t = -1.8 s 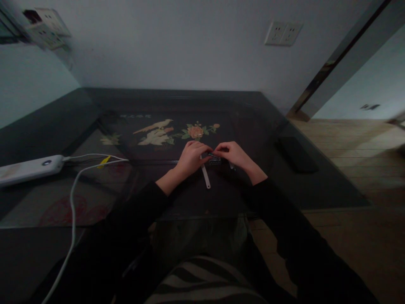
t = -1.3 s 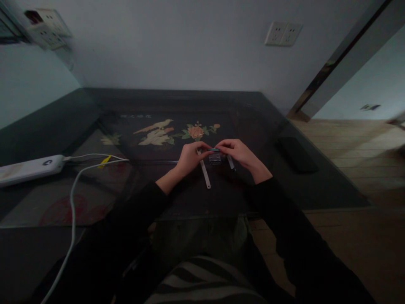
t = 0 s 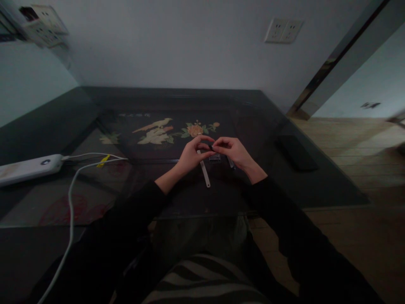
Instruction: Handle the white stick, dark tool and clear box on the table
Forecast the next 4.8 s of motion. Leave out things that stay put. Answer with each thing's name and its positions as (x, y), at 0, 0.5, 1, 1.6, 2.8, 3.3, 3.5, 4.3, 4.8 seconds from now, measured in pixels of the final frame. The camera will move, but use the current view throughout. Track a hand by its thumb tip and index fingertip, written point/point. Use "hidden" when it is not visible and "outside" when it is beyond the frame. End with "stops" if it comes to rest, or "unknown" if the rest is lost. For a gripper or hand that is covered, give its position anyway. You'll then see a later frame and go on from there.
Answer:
left hand: (215, 154)/(212, 143) (215, 155)/(213, 142) (210, 152)/(211, 150) (211, 154)/(211, 151) (211, 163)/(212, 153) stops
right hand: (210, 149)/(213, 149) (211, 148)/(215, 149) (211, 149)/(215, 151) (211, 149)/(215, 151) (213, 154)/(214, 156) (215, 154)/(213, 156) (215, 154)/(214, 156) (216, 156)/(215, 159) (217, 157)/(215, 159)

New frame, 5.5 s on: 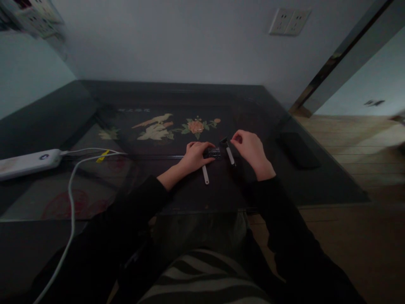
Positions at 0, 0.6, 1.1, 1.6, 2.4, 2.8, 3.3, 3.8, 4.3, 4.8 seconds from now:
white stick: (205, 172) (205, 172) (205, 172) (205, 172) (205, 172) (205, 173) (210, 165) (222, 158) (220, 160) (218, 158)
small clear box: (214, 153) (214, 153) (217, 153) (238, 151) hidden hidden hidden (244, 152) (246, 147) (247, 145)
left hand: (212, 159)/(214, 150) (211, 159)/(213, 150) (213, 159)/(215, 149) (237, 157)/(239, 149) (213, 146)/(211, 147) (208, 158)/(204, 156) (208, 158)/(208, 159) (222, 153)/(221, 153) (220, 153)/(220, 152) (219, 150)/(217, 149)
right hand: (232, 141)/(231, 142) (227, 151)/(226, 147) (230, 148)/(228, 145) (254, 140)/(252, 138) (238, 146)/(236, 144) (231, 150)/(229, 149) (228, 149)/(230, 149) (240, 143)/(242, 144) (243, 155)/(241, 144) (243, 153)/(242, 144)

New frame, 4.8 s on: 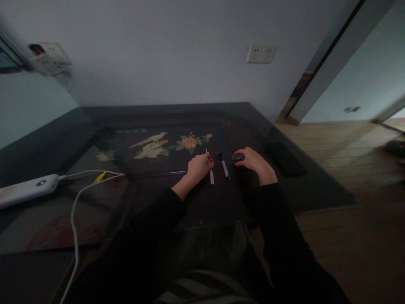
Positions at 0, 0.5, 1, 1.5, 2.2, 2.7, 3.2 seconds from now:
right hand: (236, 164)/(234, 156) (235, 164)/(233, 156) (235, 164)/(232, 156) (234, 163)/(232, 155) (235, 164)/(233, 157) (235, 164)/(233, 157) (229, 141)/(229, 138)

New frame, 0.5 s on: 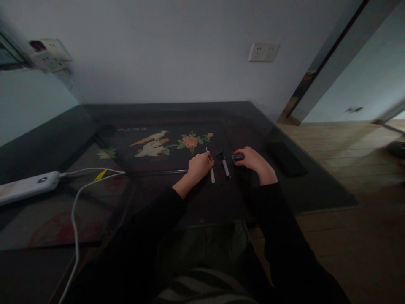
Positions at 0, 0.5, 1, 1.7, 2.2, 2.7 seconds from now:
right hand: (236, 163)/(234, 155) (236, 163)/(233, 155) (235, 163)/(233, 155) (236, 163)/(234, 156) (236, 163)/(234, 156) (231, 140)/(231, 137)

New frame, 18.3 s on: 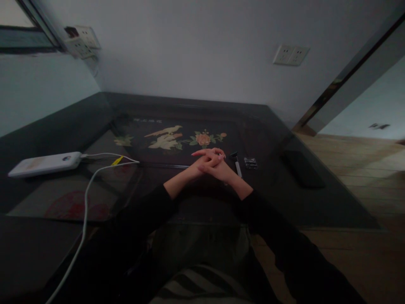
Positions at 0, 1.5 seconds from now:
left hand: (221, 158)/(222, 157) (212, 158)/(215, 159)
right hand: (196, 167)/(192, 157) (221, 163)/(220, 158)

